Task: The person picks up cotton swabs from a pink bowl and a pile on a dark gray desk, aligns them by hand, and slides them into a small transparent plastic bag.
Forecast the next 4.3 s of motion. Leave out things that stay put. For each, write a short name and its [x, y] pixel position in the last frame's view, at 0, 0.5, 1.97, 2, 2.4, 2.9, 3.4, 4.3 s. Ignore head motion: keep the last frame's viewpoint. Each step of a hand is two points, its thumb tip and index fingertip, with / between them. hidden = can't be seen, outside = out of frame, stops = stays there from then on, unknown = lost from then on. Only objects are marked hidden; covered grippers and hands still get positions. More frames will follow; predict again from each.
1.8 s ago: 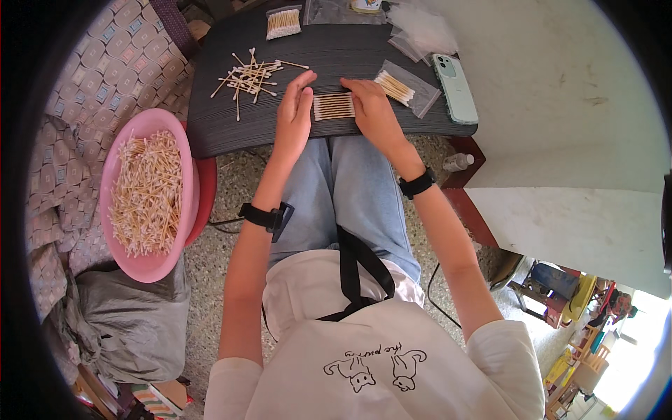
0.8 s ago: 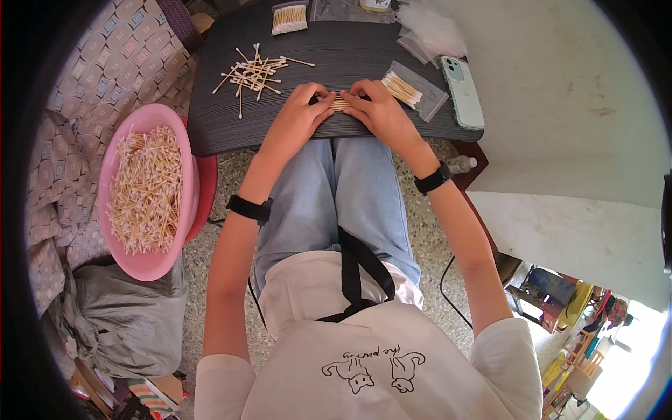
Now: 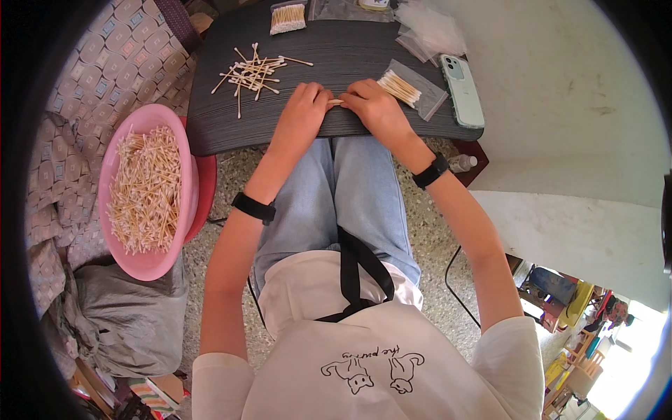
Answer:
bundle of cotton swabs: [336, 102] [337, 104] [351, 170] [352, 170] [358, 184] [391, 101] [383, 101] [397, 119]
small transparent plastic bag with swabs: [412, 89] [412, 89] [412, 89] [412, 89] [412, 89] [412, 89] [387, 92] [350, 101]
left hand: [333, 105]/[329, 97] [328, 109]/[332, 98] [351, 179]/[334, 179] [353, 180]/[335, 180] [355, 188]/[337, 188] [333, 149]/[335, 147] [327, 184]/[330, 181] [377, 122]/[370, 119]
right hand: [351, 109]/[343, 98] [353, 112]/[344, 99] [361, 177]/[359, 169] [362, 177]/[360, 169] [365, 193]/[367, 186] [407, 118]/[407, 114] [404, 101]/[406, 97] [403, 125]/[409, 132]

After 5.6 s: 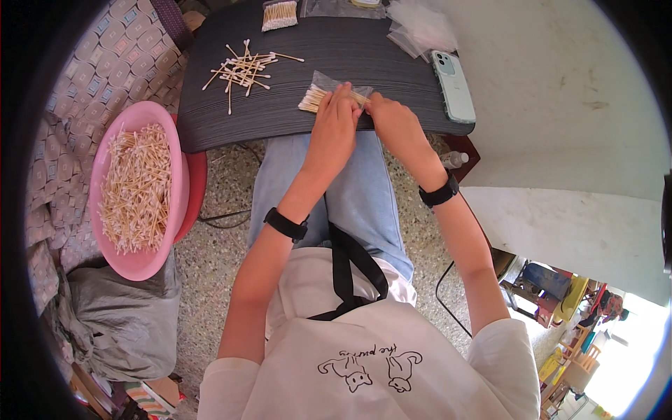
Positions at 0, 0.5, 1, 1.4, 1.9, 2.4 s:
bundle of cotton swabs: [362, 100] [358, 98] [337, 92] hidden hidden hidden
left hand: [355, 109]/[351, 105] [359, 112]/[354, 108] [360, 114]/[355, 107] [358, 113]/[352, 109] [370, 119]/[358, 100] [354, 99]/[349, 79]
right hand: [370, 106]/[377, 108] [369, 106]/[374, 96] [366, 103]/[367, 98] [367, 100]/[365, 88] stops

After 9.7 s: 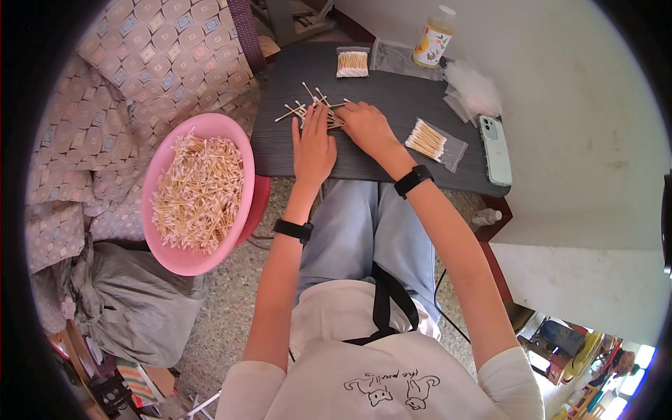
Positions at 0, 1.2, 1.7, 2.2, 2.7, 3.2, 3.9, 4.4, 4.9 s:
bundle of cotton swabs: [333, 119] [372, 144] [364, 142] [371, 153] [380, 150] stops
left hand: [325, 136]/[325, 106] [356, 147]/[349, 119] [364, 156]/[359, 127] [370, 152]/[358, 121] [383, 169]/[376, 137] [380, 174]/[374, 140] [363, 130]/[367, 118] [352, 130]/[356, 115] [368, 159]/[373, 136]
right hand: [346, 122]/[340, 118] [394, 146]/[390, 139] [383, 153]/[370, 137] [390, 167]/[378, 147] [390, 165]/[385, 142] [388, 170]/[387, 147] [385, 149]/[381, 133] [383, 158]/[385, 133] [389, 165]/[387, 140]

